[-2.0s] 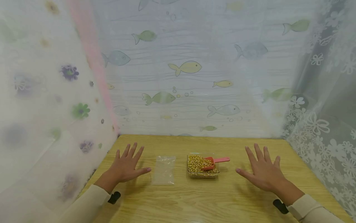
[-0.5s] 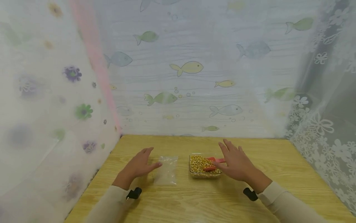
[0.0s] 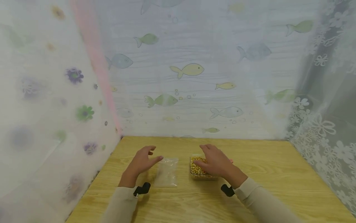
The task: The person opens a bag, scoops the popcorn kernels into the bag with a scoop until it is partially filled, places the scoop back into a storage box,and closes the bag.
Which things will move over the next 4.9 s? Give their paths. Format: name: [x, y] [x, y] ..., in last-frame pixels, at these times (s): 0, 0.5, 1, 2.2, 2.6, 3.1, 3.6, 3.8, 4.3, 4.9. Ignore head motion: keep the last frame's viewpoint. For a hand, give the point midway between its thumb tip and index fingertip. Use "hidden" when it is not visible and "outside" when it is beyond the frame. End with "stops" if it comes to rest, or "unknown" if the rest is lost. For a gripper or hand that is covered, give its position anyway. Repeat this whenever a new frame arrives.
clear plastic zip bag: [167, 172] [167, 172] [167, 172] [165, 172] [164, 172] [163, 172] [162, 171] [162, 171] [168, 169] [180, 168]
left hand: [158, 152] [158, 154] [156, 154] [159, 160] [157, 159] [154, 157] [153, 154] [153, 153] [158, 152] [168, 153]
right hand: [195, 153] [180, 154] [173, 154] [174, 163] [174, 162] [174, 154] [172, 153] [172, 152] [177, 151] [190, 152]

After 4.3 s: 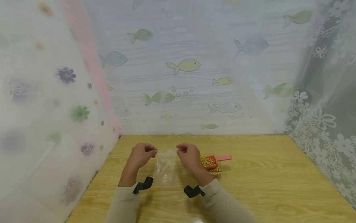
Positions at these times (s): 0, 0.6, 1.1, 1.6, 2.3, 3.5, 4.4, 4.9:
clear plastic zip bag: [166, 168] [178, 166] [184, 171] [188, 172] [191, 174] [193, 178] stops
left hand: [156, 151] [166, 151] [175, 153] [180, 157] [183, 157] [194, 164] [193, 166] [194, 167]
right hand: [175, 149] [188, 150] [198, 155] [200, 161] [196, 166] [193, 165] [194, 166] [193, 168]

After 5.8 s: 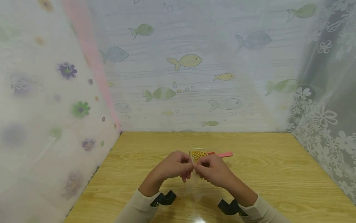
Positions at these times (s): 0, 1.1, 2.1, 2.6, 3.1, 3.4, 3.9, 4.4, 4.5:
clear plastic zip bag: [194, 179] [194, 178] [191, 176] [195, 176] [195, 177] [193, 176] [190, 174] stops
left hand: [192, 169] [185, 168] [179, 167] [191, 161] [198, 165] [195, 163] [195, 163] [184, 168] [183, 168]
right hand: [196, 171] [200, 167] stops

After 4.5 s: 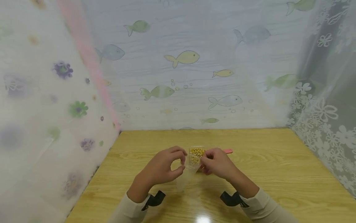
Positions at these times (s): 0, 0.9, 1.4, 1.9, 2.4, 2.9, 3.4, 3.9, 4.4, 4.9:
clear plastic zip bag: [187, 172] [183, 173] [183, 172] [185, 174] [182, 172] [179, 173] [176, 173] [175, 171] stops
red scoop with pink handle: [227, 151] [227, 151] [227, 151] [227, 151] [227, 151] [227, 151] [227, 151] [227, 151] [214, 153] [213, 152]
left hand: [182, 166] [182, 163] [182, 161] [183, 161] [182, 158] [182, 161] [179, 160] [178, 159] [175, 158] [175, 158]
right hand: [200, 163] [195, 164] [193, 164] [192, 162] [192, 162] [205, 151] [222, 139] [227, 140] [223, 149] [225, 148]

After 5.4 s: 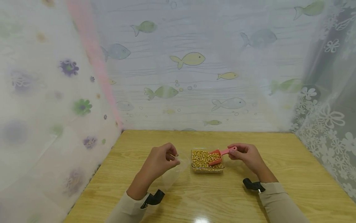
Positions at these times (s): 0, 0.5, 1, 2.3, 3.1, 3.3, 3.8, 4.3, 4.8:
red scoop with pink handle: [218, 156] [216, 154] [215, 150] [211, 152] [212, 152] [213, 150] [215, 148] [211, 147] [203, 148]
right hand: [228, 149] [227, 147] [221, 145] [225, 148] [227, 148] [229, 147] [231, 146] [228, 144] [223, 145]

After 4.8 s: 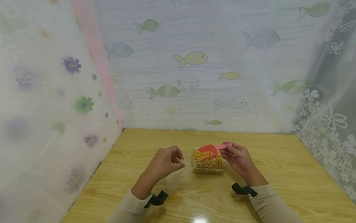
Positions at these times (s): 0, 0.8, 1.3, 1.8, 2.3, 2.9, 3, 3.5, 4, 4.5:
red scoop with pink handle: [210, 151] [202, 156] [199, 158] [198, 159] [197, 159] [196, 159] [196, 158] [200, 157] [208, 152] [214, 152]
scoopful of yellow popcorn kernels: [204, 155] [196, 160] [194, 162] [193, 164] [175, 184] stops
right hand: [224, 145] [216, 148] [212, 149] [209, 150] [207, 149] [204, 148] [205, 148] [211, 148] [220, 144] [224, 144]

